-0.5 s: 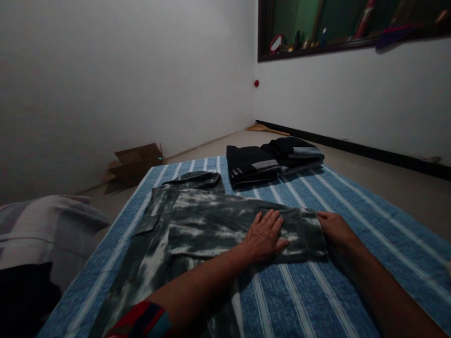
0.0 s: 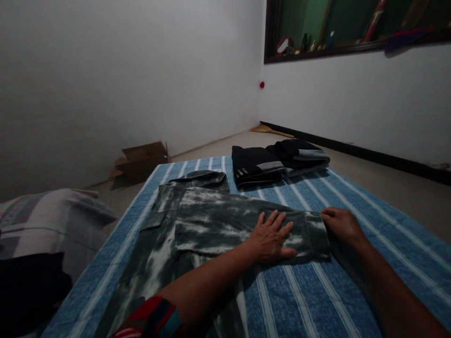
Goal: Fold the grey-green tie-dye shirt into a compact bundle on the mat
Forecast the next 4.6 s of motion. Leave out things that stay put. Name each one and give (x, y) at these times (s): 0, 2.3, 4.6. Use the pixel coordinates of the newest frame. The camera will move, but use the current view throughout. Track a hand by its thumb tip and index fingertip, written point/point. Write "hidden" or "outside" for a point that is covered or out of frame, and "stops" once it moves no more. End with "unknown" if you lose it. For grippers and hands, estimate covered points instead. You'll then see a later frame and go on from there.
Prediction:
grey-green tie-dye shirt: (197, 239) (199, 264) (199, 277)
left hand: (298, 255)/(294, 224) (301, 242)/(285, 218) (199, 198)/(196, 194)

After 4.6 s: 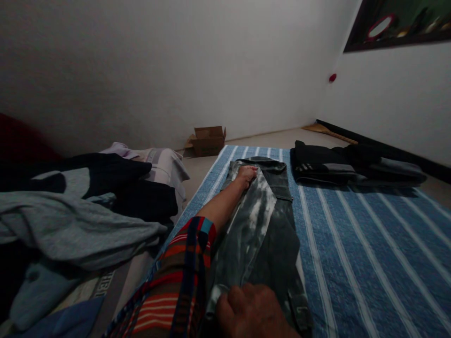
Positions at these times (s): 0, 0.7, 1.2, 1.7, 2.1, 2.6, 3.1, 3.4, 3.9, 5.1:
grey-green tie-dye shirt: (261, 230) (261, 242) (261, 239) (256, 235) (253, 230) (253, 227) (255, 231) (254, 232) (257, 234) (254, 231)
right hand: (219, 315)/(221, 312) (279, 218)/(284, 217) (277, 211)/(285, 220) (276, 209)/(282, 219) (262, 187)/(267, 196) (259, 180)/(263, 187) (262, 179)/(265, 186) stops

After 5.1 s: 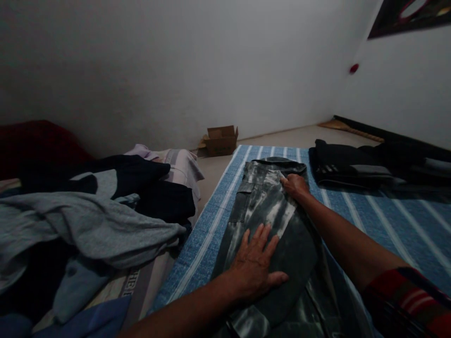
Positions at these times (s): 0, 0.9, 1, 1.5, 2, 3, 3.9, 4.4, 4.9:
grey-green tie-dye shirt: (275, 235) (272, 232) (274, 232) (272, 234) (273, 240) (271, 234) (278, 247) (282, 253) (280, 260)
right hand: (281, 179)/(285, 185) (272, 224)/(272, 208) (273, 225)/(274, 209) (271, 249)/(267, 230) (268, 282)/(264, 250) (263, 198)/(269, 187) outside/(262, 337) outside outside

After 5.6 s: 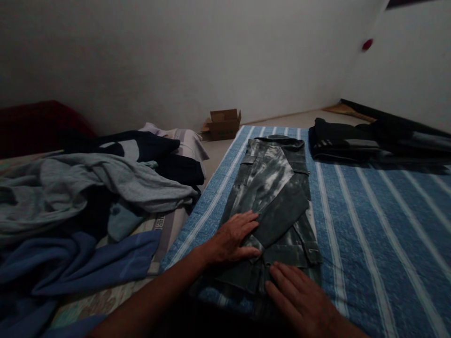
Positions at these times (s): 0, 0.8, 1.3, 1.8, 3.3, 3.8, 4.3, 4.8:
left hand: (258, 257)/(261, 227) (254, 267)/(263, 245) (238, 219)/(235, 219) (241, 220)/(231, 220) (239, 216)/(232, 214) (240, 216)/(231, 214) (239, 218)/(231, 215) (236, 219)/(228, 218)
right hand: (285, 303)/(268, 288) (271, 304)/(266, 282) (269, 312)/(267, 283) (271, 299)/(266, 284) (258, 286)/(257, 277) (264, 289)/(257, 275) (260, 286)/(258, 279) (270, 197)/(271, 200)

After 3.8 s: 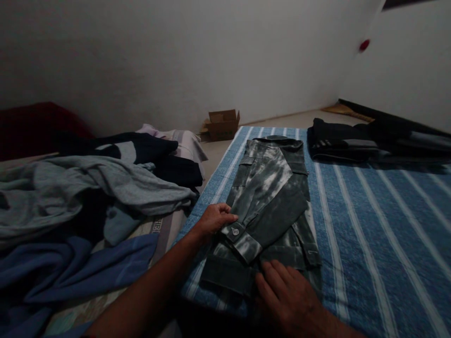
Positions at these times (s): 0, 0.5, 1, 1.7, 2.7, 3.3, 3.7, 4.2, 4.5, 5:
left hand: (238, 218)/(230, 216) (237, 219)/(230, 217) (234, 221)/(227, 220) (230, 228)/(221, 225) (235, 230)/(230, 224) (262, 258)/(258, 226) (256, 251)/(256, 217) (240, 204)/(246, 195) (253, 238)/(253, 209) (249, 237)/(250, 211)
right hand: (263, 293)/(256, 278) (259, 290)/(257, 283) (269, 199)/(270, 202) (259, 171)/(261, 162) (252, 212)/(250, 195) (253, 210)/(251, 194) (251, 203)/(249, 188) (261, 177)/(262, 169) (265, 176)/(266, 169) (264, 173)/(264, 168)

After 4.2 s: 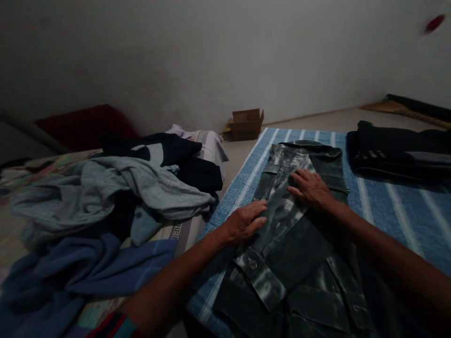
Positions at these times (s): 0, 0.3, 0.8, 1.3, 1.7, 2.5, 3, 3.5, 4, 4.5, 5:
grey-green tie-dye shirt: (300, 222) (299, 223) (294, 218) (289, 208) (287, 200) (289, 195) (290, 196) (291, 197) (291, 198) stops
left hand: (265, 220)/(271, 210) (278, 264)/(278, 227) (272, 260)/(273, 227) (270, 241)/(273, 219) (294, 158)/(294, 163) (299, 154)/(303, 145) (297, 160)/(305, 153) (301, 165)/(303, 160) (305, 165)/(301, 160) (288, 155)/(278, 150) (303, 165)/(302, 156)
right hand: (288, 188)/(290, 177) (293, 186)/(294, 178) (292, 184)/(292, 176) (285, 171)/(289, 169) (282, 183)/(285, 174) (284, 182)/(286, 177) (286, 182)/(286, 178) stops

